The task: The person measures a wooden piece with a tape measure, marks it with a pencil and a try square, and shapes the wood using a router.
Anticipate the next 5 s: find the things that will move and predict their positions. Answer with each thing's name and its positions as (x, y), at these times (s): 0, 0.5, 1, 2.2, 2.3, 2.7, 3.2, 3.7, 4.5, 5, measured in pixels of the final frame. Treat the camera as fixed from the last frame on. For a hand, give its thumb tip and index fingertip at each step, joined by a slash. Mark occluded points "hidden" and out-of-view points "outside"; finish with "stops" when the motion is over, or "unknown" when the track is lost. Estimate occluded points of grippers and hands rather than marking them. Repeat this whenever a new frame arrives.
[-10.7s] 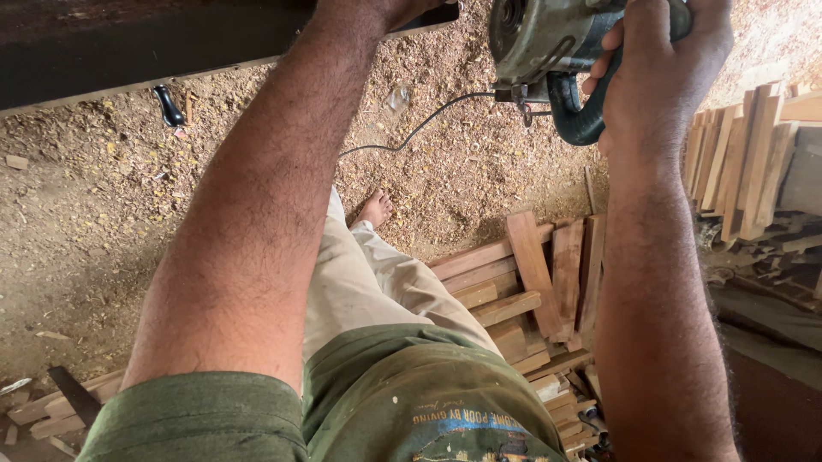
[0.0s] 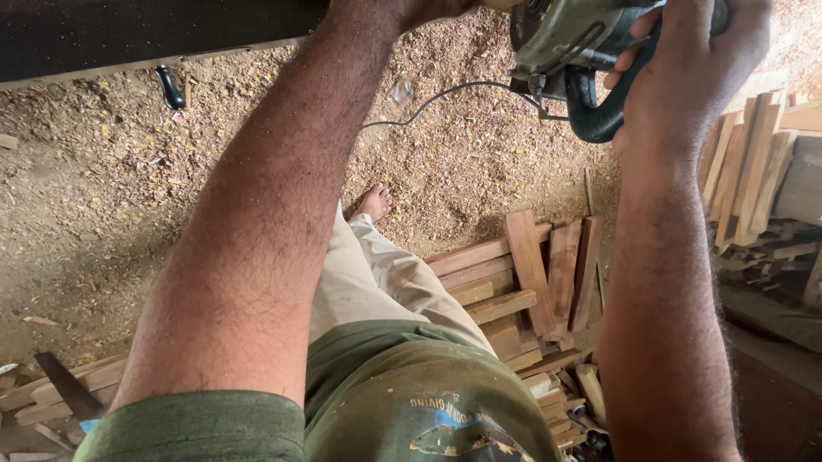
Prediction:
green and silver handheld power saw: (584, 51) (591, 37) (758, 60) (683, 291) (675, 244) (474, 153) hidden hidden hidden hidden
short pale wooden block: hidden hidden outside (157, 107) (33, 156) (91, 329) (109, 328) (142, 345) (3, 74) outside
right hand: outside outside outside (685, 259)/(683, 253) (711, 246)/(707, 238) (665, 88)/(659, 64) unknown

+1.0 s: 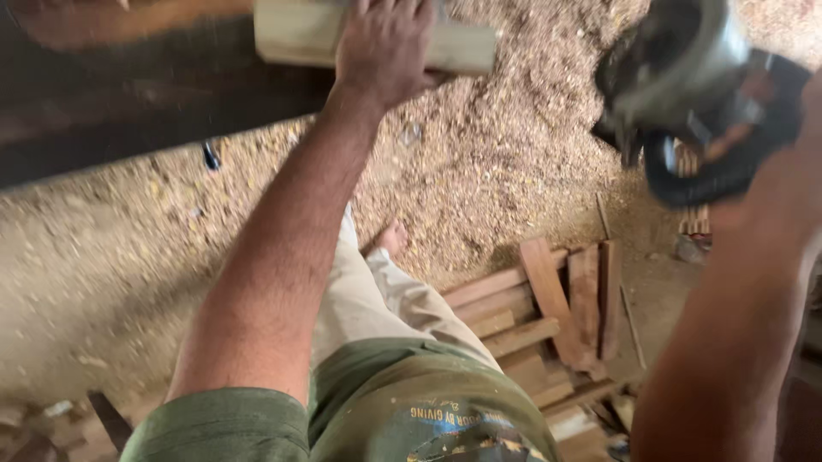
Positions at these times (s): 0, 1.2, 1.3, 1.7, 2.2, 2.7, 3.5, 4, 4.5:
green and silver handheld power saw: (694, 103) (673, 309) (652, 264) (413, 210) hidden outside outside stops
short pale wooden block: (375, 38) (195, 178) (96, 223) (128, 368) (135, 369) (156, 381) (31, 153) (174, 74) (169, 53)
left hand: (446, 85)/(422, 1) (180, 184)/(161, 171) (81, 228)/(61, 223) (125, 378)/(112, 395) (127, 384)/(127, 407) (110, 366)/(103, 401) (2, 131)/outside (196, 74)/(161, 9) (175, 23)/outside
right hand: (788, 104)/(769, 99) (675, 278)/(673, 272) (693, 265)/(689, 257) (580, 144)/(577, 125) outside outside outside (279, 49)/(289, 27) outside

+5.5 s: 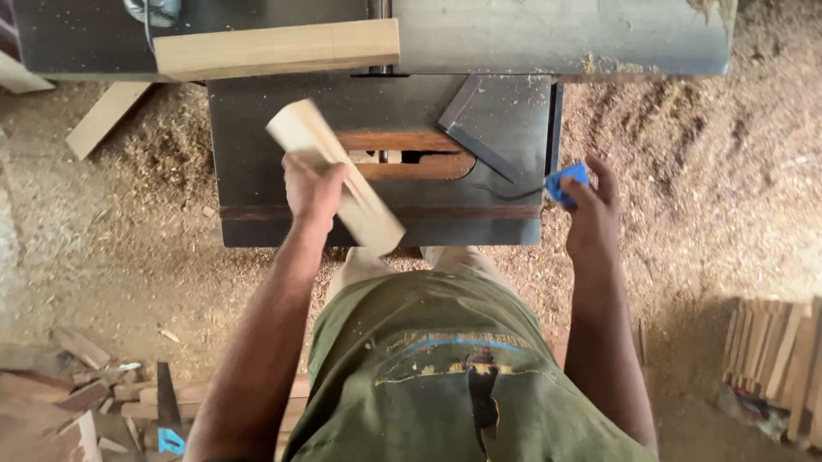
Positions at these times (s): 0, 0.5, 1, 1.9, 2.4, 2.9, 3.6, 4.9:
short pale wooden block: (337, 177) (358, 184) (356, 172) stops
blue tape measure: (566, 185) (470, 252) (347, 215) (271, 184) (257, 179) (284, 182) stops
pink pencil: hidden hidden hidden hidden (449, 186) (459, 215) (484, 202) (373, 204)
left hand: (344, 167)/(304, 155) (410, 223)/(421, 172) (356, 218)/(343, 207) (284, 180)/(274, 175) (265, 178)/(258, 174) (294, 181)/(286, 177) (276, 181)/(290, 176) (274, 182)/(290, 175)
right hand: (567, 182)/(589, 158) (482, 241)/(485, 242) (454, 211)/(451, 218) (441, 244)/(437, 245) (436, 187)/(438, 187) (448, 190)/(449, 187) (469, 191)/(482, 180) (349, 192)/(359, 195)

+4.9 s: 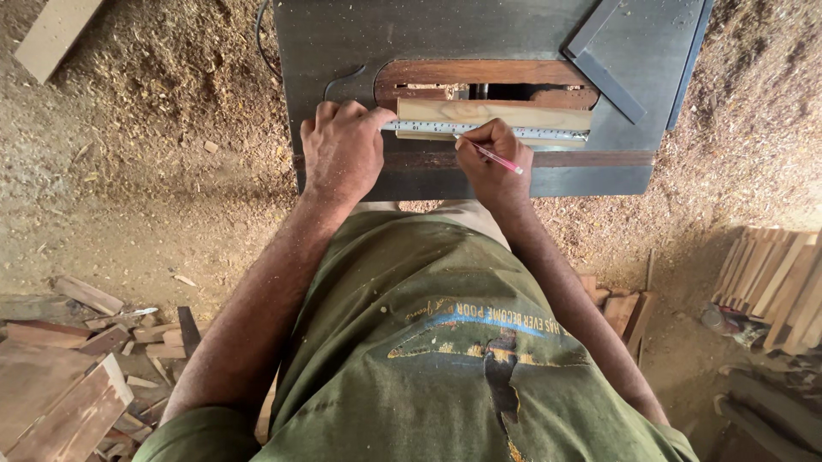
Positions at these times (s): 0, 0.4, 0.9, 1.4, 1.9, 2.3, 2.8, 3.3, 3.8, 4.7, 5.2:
pink pencil: (491, 154) (490, 155) (488, 156) (492, 156) (599, 170) (603, 166) (541, 183) (499, 163) stops
left hand: (372, 127)/(389, 118) (373, 128)/(390, 119) (373, 128)/(388, 118) (373, 128)/(388, 117) (400, 125)/(391, 123) stops
right hand: (461, 140)/(472, 142) (461, 141)/(473, 144) (460, 141)/(472, 146) (463, 143)/(473, 146) (594, 135)/(591, 134) (586, 135)/(592, 135) (520, 149)/(517, 146) (472, 145)/(483, 148) stops

